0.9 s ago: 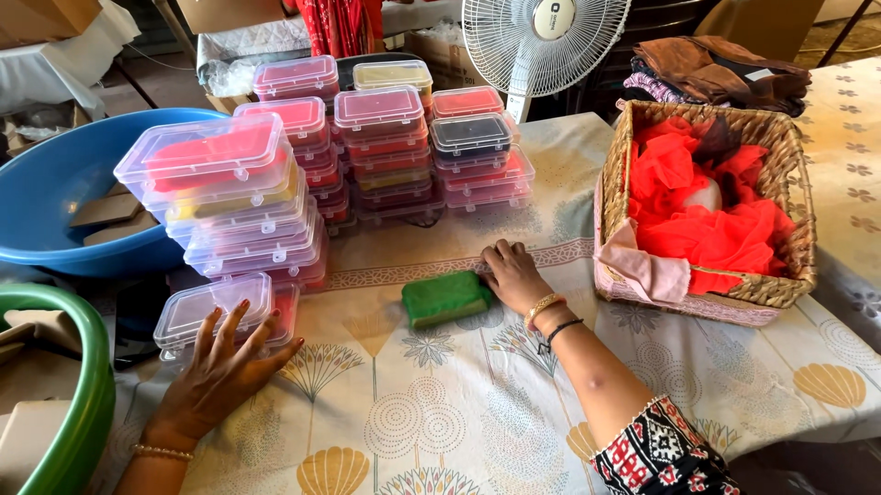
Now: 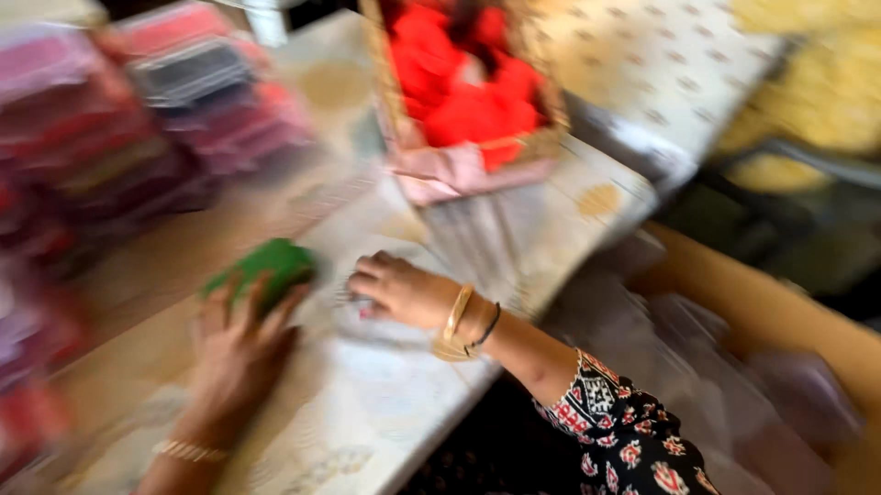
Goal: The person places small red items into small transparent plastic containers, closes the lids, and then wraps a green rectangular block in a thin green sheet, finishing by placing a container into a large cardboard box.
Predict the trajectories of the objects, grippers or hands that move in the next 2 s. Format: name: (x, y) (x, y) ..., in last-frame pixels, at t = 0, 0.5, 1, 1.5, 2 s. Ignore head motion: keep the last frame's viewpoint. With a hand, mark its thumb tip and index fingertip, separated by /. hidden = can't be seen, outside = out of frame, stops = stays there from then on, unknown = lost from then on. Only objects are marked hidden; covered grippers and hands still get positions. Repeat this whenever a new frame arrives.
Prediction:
left hand: (299, 335)/(304, 288) (291, 321)/(289, 294) (279, 329)/(288, 310) (276, 326)/(280, 313) (261, 323)/(266, 316)
right hand: (364, 310)/(353, 287) (665, 291)/(657, 293) (636, 352)/(650, 363) (689, 396)/(687, 406) (657, 407)/(645, 394)

